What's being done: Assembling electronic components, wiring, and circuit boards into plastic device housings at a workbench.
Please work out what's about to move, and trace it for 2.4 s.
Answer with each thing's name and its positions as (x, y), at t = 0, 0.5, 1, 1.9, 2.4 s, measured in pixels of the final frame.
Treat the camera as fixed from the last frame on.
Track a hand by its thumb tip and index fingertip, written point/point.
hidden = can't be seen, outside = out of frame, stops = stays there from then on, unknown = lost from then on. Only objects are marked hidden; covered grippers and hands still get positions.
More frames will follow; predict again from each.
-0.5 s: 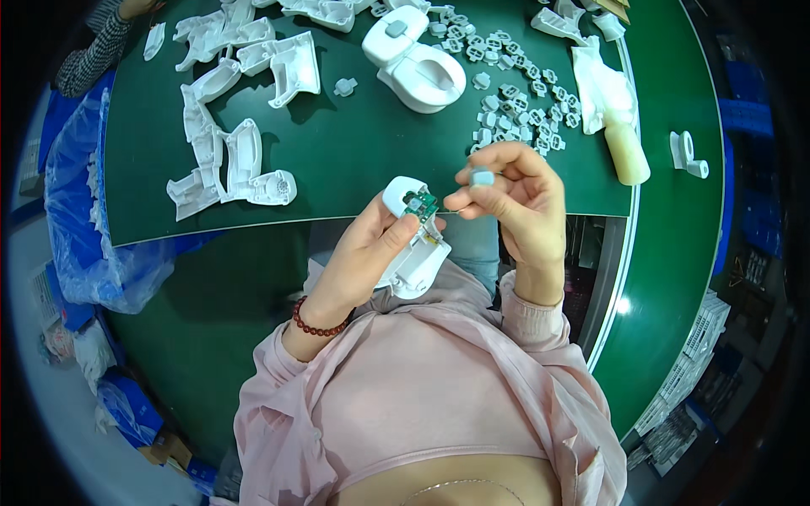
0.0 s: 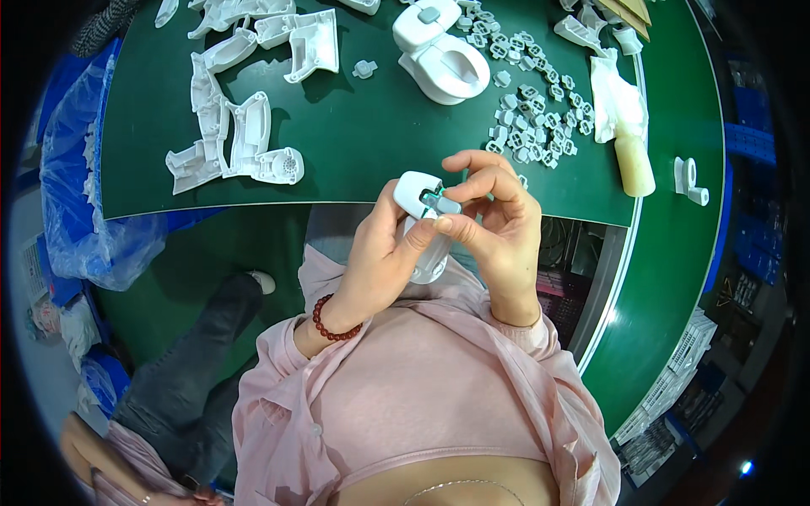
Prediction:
white plastic toy toilet housing with circuit board: (424, 225) (417, 212) (395, 216) (383, 262) (424, 262)
small gray plastic button: (447, 205) (439, 213) (412, 220) (393, 254) (404, 203)
left hand: (436, 218)/(429, 192) (443, 228)/(418, 194) (414, 236)/(387, 201) (408, 266)/(393, 233) (414, 215)/(445, 204)
right hand: (432, 222)/(449, 198) (430, 226)/(451, 211) (417, 229)/(429, 217) (387, 288)/(380, 218) (406, 201)/(406, 190)

